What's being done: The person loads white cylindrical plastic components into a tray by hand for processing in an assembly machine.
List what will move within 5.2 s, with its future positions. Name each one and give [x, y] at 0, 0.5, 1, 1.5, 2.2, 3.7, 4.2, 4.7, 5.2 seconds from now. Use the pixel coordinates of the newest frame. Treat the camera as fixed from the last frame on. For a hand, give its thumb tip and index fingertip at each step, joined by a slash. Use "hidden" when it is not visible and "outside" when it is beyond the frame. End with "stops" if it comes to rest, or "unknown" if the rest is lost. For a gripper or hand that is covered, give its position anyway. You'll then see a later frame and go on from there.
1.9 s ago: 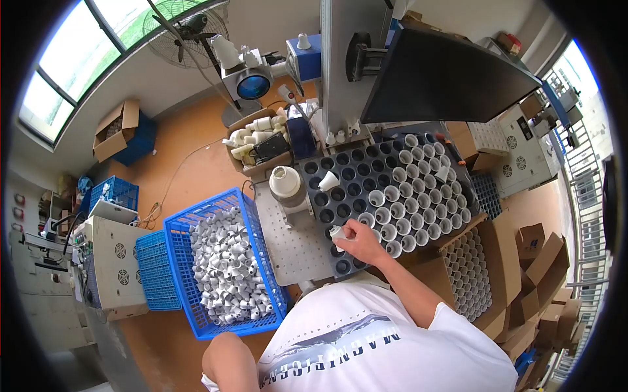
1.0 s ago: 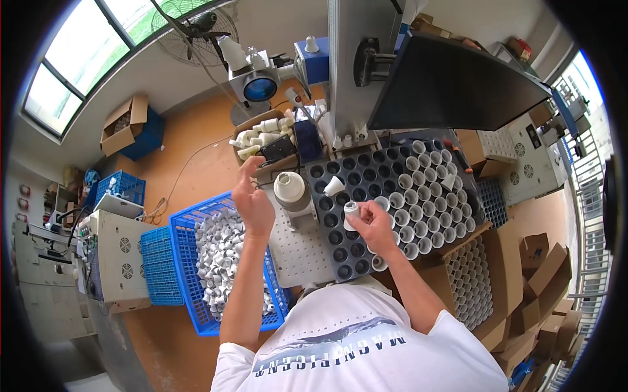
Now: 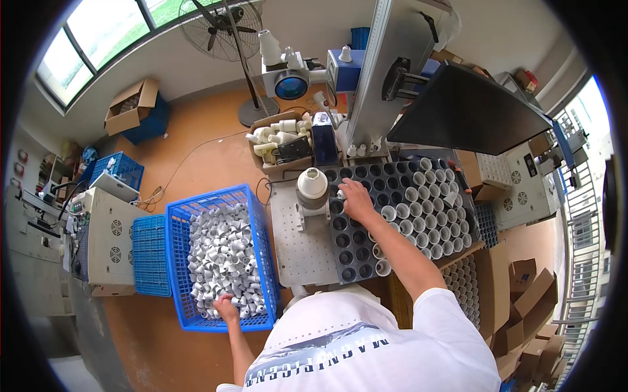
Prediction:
white plastic cone component: [312, 180] [312, 180] [312, 180] [312, 180] [312, 180] [200, 241] hidden hidden hidden
white plastic cone component: [341, 193] [360, 241] [373, 232] [364, 243] [364, 245] [313, 180] stops
white plastic cone component: [425, 164] [425, 164] [425, 164] [425, 164] [425, 164] [425, 164] [425, 164] [424, 162] [410, 189]
left hand: [225, 301]/[230, 297] [276, 281]/[283, 276] [298, 267]/[305, 262] [293, 273]/[300, 267] [277, 251]/[286, 243] [196, 243]/[201, 237] [227, 278]/[230, 273] [254, 283]/[260, 277] [260, 275]/[267, 268]
right hand: [348, 200]/[341, 187] [358, 241]/[360, 231] [372, 234]/[374, 225] [362, 245]/[365, 235] [362, 247]/[364, 236] [306, 188]/[316, 170] [362, 188]/[371, 175] [422, 166]/[429, 155] [419, 185]/[415, 181]

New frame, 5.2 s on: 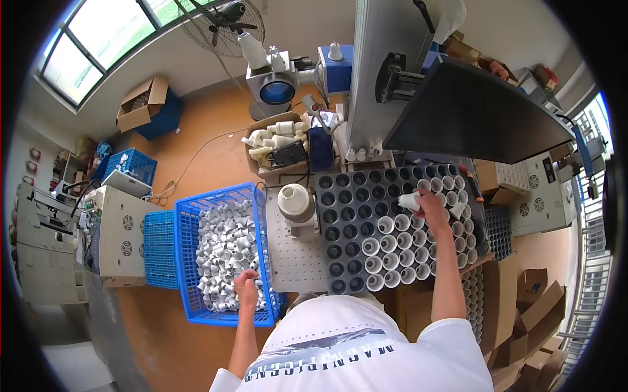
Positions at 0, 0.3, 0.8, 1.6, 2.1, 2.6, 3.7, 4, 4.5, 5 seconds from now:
white plastic cone component: [292, 198] [292, 198] [292, 198] [292, 198] [292, 198] [186, 237] hidden hidden hidden hidden
white plastic cone component: [409, 201] [333, 268] [326, 274] [340, 268] [350, 251] [291, 194] stops
white plastic cone component: [457, 210] [457, 210] [457, 210] [457, 210] [457, 210] [457, 210] [456, 210] [422, 225] [334, 265] [333, 265]
left hand: [250, 282]/[256, 275] [253, 267]/[261, 260] [250, 272]/[258, 266] [247, 238]/[256, 230] [269, 192]/[280, 187] [179, 245]/[182, 235] [243, 281]/[249, 277] [247, 279]/[254, 276] [256, 265]/[264, 260] [258, 272]/[266, 267]
right hand: [418, 198]/[415, 192] [341, 271]/[341, 260] [323, 280]/[337, 277] [336, 270]/[348, 271] [345, 253]/[358, 257] [283, 207]/[299, 210] [457, 205]/[461, 212] [425, 223]/[425, 223] [329, 266]/[333, 257] [329, 266]/[333, 258]

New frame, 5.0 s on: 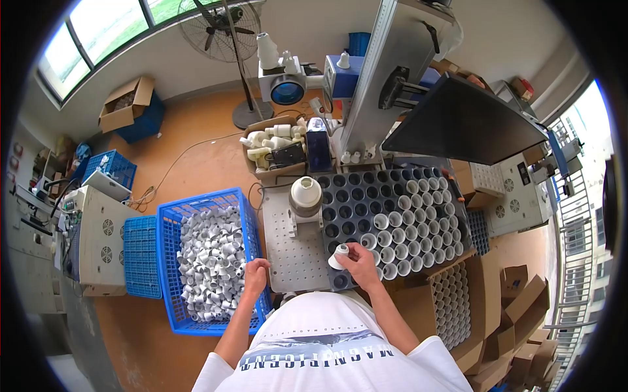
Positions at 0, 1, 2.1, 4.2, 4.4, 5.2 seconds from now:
white plastic cone component: [339, 257] [365, 246] [305, 190] stops
white plastic cone component: [413, 186] [413, 186] [413, 186] hidden [367, 261] [365, 247]
left hand: [260, 271]/[268, 266] [264, 185]/[277, 174] [242, 325]/[240, 324] unknown
right hand: [338, 257]/[340, 250] [364, 247]/[366, 240] [341, 198]/[350, 184] unknown

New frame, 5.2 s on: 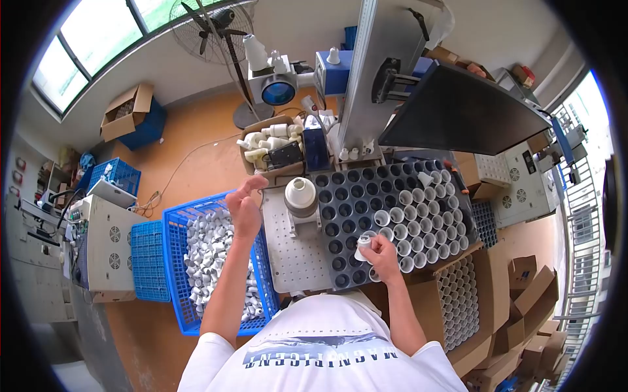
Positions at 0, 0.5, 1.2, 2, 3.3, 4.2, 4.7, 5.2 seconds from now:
white plastic cone component: [364, 246] [342, 202] [299, 191] [299, 191] [299, 191] [299, 191] [283, 191] hidden
white plastic cone component: [425, 178] [425, 178] [425, 178] [420, 181] [345, 254] [369, 247] [325, 191] [299, 190]
left hand: [252, 201]/[264, 185] [286, 184]/[299, 186] [222, 313]/[220, 314] [233, 292]/[236, 291] [253, 262]/[262, 251] [255, 187]/[268, 176] [270, 188]/[283, 189] [226, 314]/[226, 317]
right hand: [361, 250]/[377, 252] [339, 207]/[351, 214] [369, 194]/[377, 195] [416, 187]/[423, 178] [340, 258]/[345, 247] [363, 251]/[366, 242] [319, 200]/[324, 184] [303, 203]/[313, 179]

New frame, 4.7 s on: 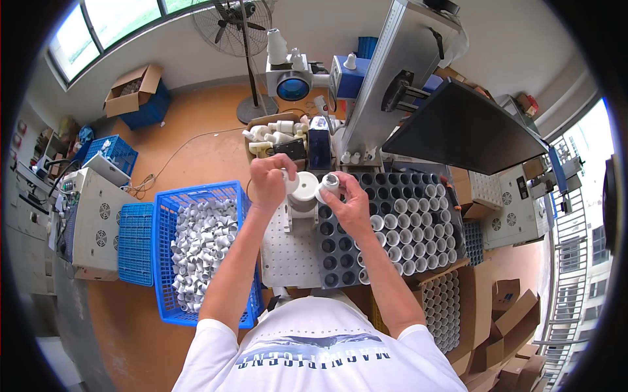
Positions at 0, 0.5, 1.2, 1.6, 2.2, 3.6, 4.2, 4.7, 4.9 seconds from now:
white plastic cone component: [329, 187] [304, 183] [303, 184] [303, 184] [303, 184] [303, 184] [247, 184] hidden hidden
white plastic cone component: [431, 190] [431, 190] [433, 189] [415, 185] [355, 218] stops
white plastic cone component: [441, 190] [441, 190] hidden hidden [375, 219] [381, 249] [312, 182] [304, 184] [304, 184]
left hand: [279, 175]/[291, 178] [210, 304]/[209, 306] [221, 299]/[216, 296] [229, 309]/[225, 306] [231, 257]/[238, 249] [277, 180]/[289, 164] [237, 183]/[250, 179] [223, 324]/[220, 323] [234, 341]/[232, 341]
right hand: [324, 194]/[330, 179] [306, 196]/[319, 173] [428, 194]/[437, 182] [410, 192]/[419, 180] [362, 231]/[372, 215] [379, 253]/[390, 258] [310, 191]/[326, 194] [322, 204]/[334, 201] [350, 227]/[355, 212]

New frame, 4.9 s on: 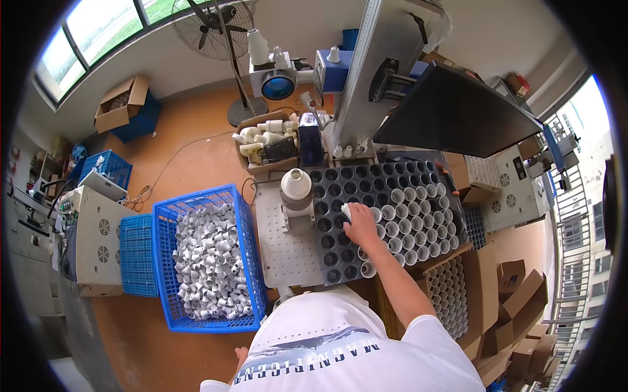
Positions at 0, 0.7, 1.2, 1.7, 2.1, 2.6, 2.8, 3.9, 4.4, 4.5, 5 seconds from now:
white plastic cone component: [347, 211] [359, 248] [356, 247] [350, 250] [352, 250] [362, 248] [361, 249] [292, 181] [280, 186] stops
left hand: [243, 345]/[241, 345] [250, 306]/[247, 302] [243, 299]/[240, 295] [241, 298]/[239, 296] [239, 231]/[240, 227] [262, 179]/[275, 165] [267, 172]/[281, 162] [228, 317]/[226, 314] [228, 304]/[222, 300] [227, 296]/[222, 293] [240, 324]/[234, 320]
right hand: [348, 221]/[351, 205] [356, 253]/[359, 241] [351, 253]/[354, 241] [346, 255]/[349, 244] [349, 255]/[353, 243] [360, 251]/[367, 241] [361, 250]/[367, 241] [295, 194]/[309, 175] [434, 200]/[441, 189] [440, 200]/[447, 186] [443, 191]/[444, 179]

